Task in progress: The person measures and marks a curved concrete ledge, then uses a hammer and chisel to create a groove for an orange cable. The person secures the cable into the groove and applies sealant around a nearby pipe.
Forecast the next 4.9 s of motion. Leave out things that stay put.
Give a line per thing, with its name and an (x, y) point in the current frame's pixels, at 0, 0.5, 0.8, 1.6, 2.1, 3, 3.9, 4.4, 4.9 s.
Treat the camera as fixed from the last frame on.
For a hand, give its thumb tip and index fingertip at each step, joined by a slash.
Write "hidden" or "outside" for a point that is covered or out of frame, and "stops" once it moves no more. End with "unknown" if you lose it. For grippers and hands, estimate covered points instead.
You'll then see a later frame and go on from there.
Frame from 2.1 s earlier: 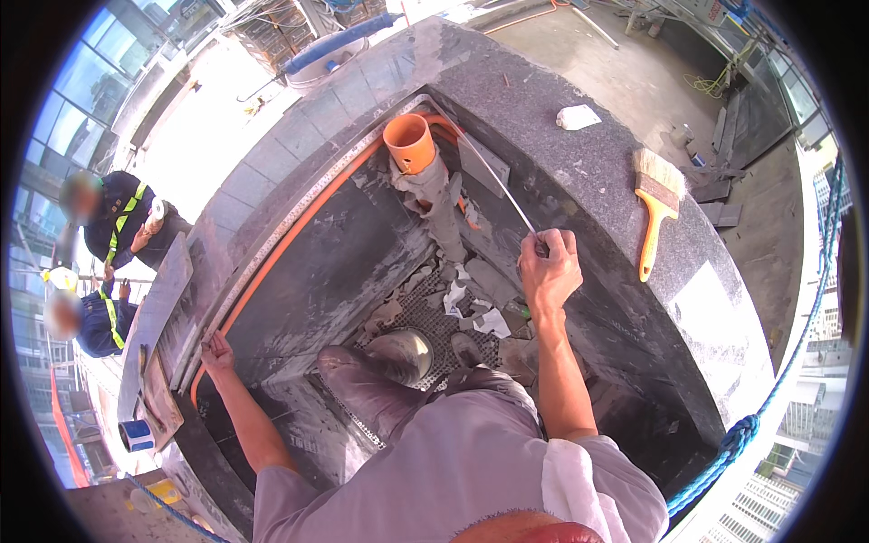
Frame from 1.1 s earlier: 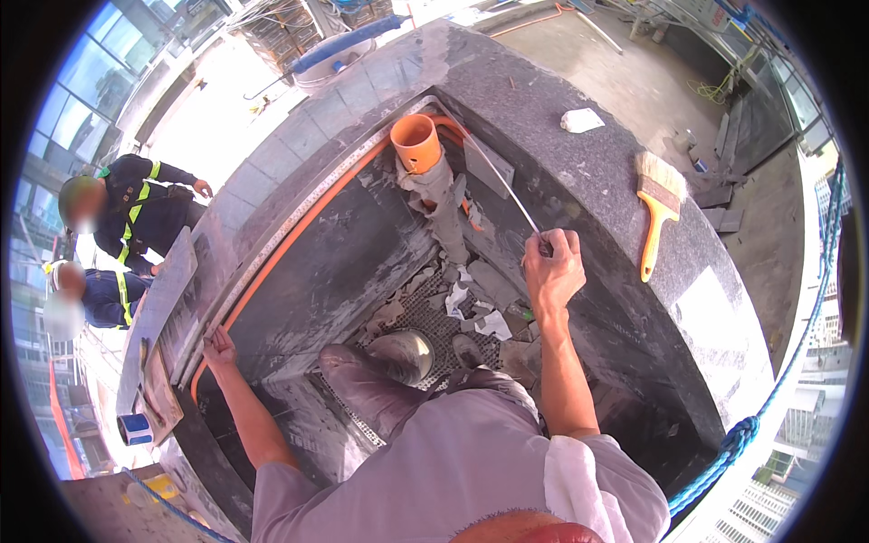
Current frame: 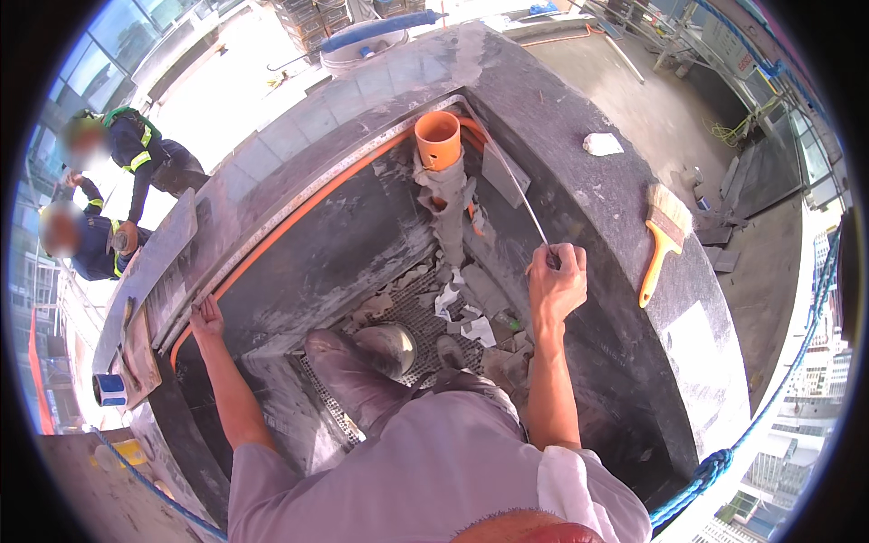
orange and black tape measure: (554, 261) (558, 259) (559, 259) (558, 259) (557, 259) (559, 257) (560, 256) (562, 255) (565, 274)
right hand: (547, 248)/(550, 254) (550, 247)/(554, 253) (551, 246)/(555, 252) (550, 247)/(554, 253) (550, 247)/(554, 253) (550, 245)/(555, 250) (551, 242)/(556, 248) (555, 242)/(558, 249) (569, 243)/(576, 253)

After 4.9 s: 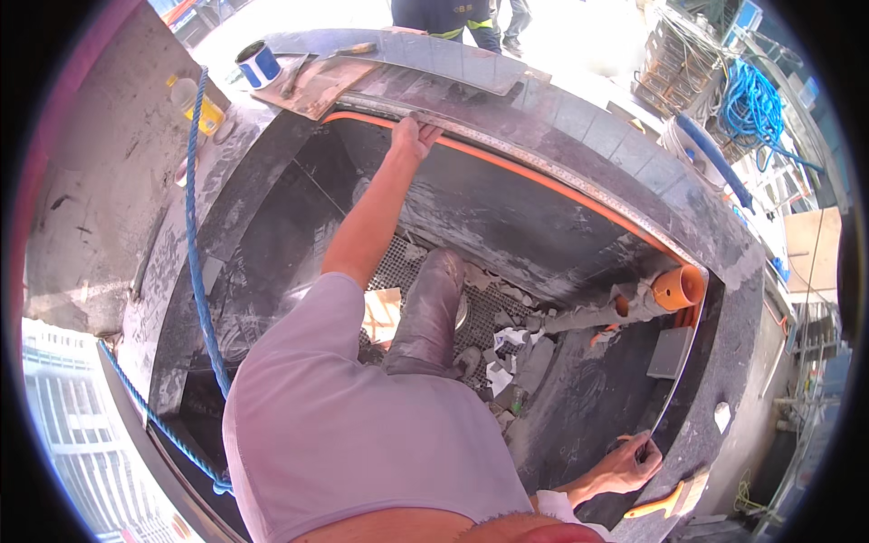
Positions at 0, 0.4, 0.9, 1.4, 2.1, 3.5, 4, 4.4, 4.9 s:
orange and black tape measure: (641, 452) (699, 460) (543, 307) (554, 120) (569, 154) (516, 117) (526, 127) (542, 130) (619, 169)
blue and white can: (258, 65) (258, 65) (258, 65) (258, 65) (191, 91) (163, 223) stops
left hand: (415, 113)/(425, 110) (410, 156)/(422, 153) (461, 218)/(467, 219) (275, 90)/(236, 101) (214, 87)/(180, 96) (312, 113)/(302, 117) (314, 129)/(308, 131) (321, 126)/(312, 126) (421, 196)/(430, 193)
right hand: (653, 436)/(646, 444) (708, 433)/(716, 428) (550, 271)/(542, 264) (561, 81)/(554, 89) (583, 123)/(569, 135) (515, 91)/(508, 107) (525, 99)/(516, 116) (545, 101)/(534, 114) (622, 128)/(616, 135)

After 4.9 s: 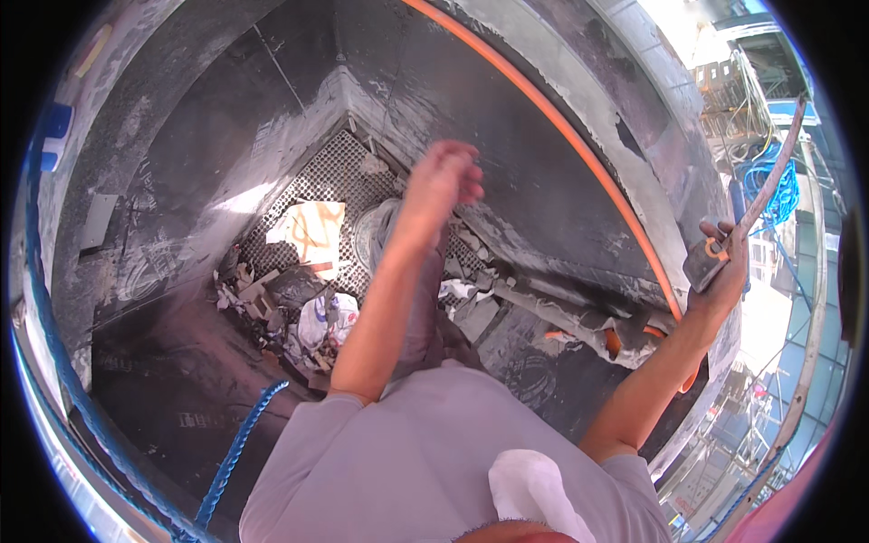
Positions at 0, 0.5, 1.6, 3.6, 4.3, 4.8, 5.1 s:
left hand: (459, 155)/(469, 150) (513, 270)/(518, 256) (498, 239)/(504, 227) (483, 249)/(486, 236) (491, 244)/(493, 228) stops

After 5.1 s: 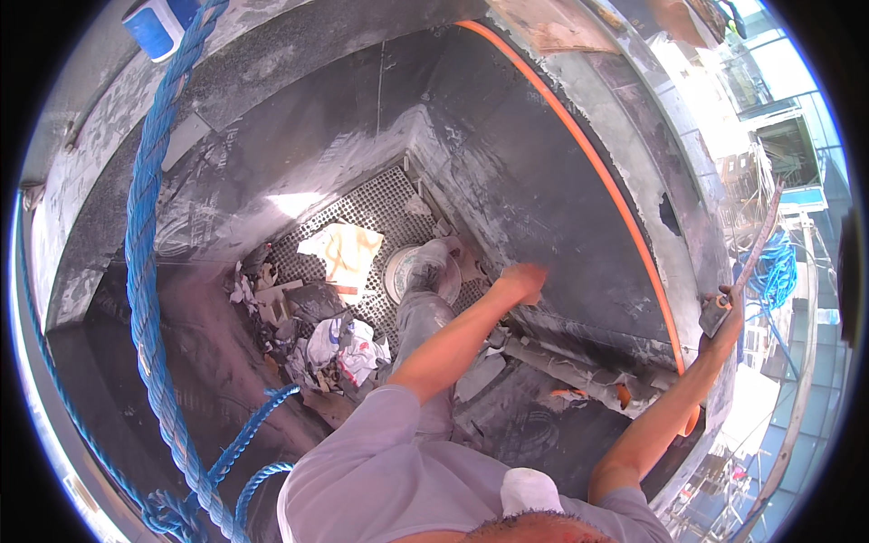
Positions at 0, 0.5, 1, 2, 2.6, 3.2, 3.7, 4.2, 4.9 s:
orange and black tape measure: (716, 311) (718, 311) (688, 475) (697, 438) (698, 457) stops
left hand: (535, 288)/(535, 278) (542, 276)/(544, 269) (527, 276)/(539, 281) (533, 275)/(529, 274) (536, 294)/(537, 298) (535, 299)/(534, 299) (534, 297)/(532, 297) (536, 293)/(535, 294) (539, 296)/(539, 297)
right hand: (734, 287)/(724, 285) (744, 290)/(724, 296) (713, 452)/(696, 456) (714, 424)/(709, 425) stops

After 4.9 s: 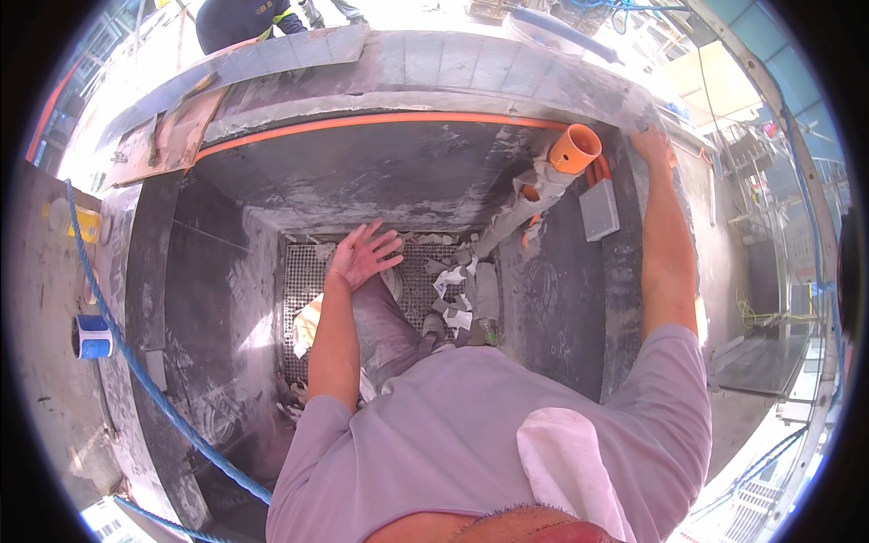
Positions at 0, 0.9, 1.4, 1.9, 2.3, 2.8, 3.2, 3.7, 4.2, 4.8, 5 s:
left hand: (364, 225)/(383, 221) (368, 229)/(386, 224) (368, 228)/(386, 223) (368, 229)/(387, 225) (369, 229)/(388, 224) (374, 225)/(391, 218) (374, 224)/(390, 214) (372, 227)/(391, 219) (370, 230)/(388, 223) (294, 208)/(301, 198) (174, 187)/(182, 178)
right hand: (635, 128)/(653, 125) (636, 131)/(653, 126) (635, 129)/(652, 126) (638, 129)/(652, 124) (640, 127)/(653, 124) (638, 123)/(650, 118) (640, 123)/(652, 123) (645, 125)/(658, 124) (639, 128)/(649, 122) (538, 41)/(536, 36) (453, 46)/(469, 55)

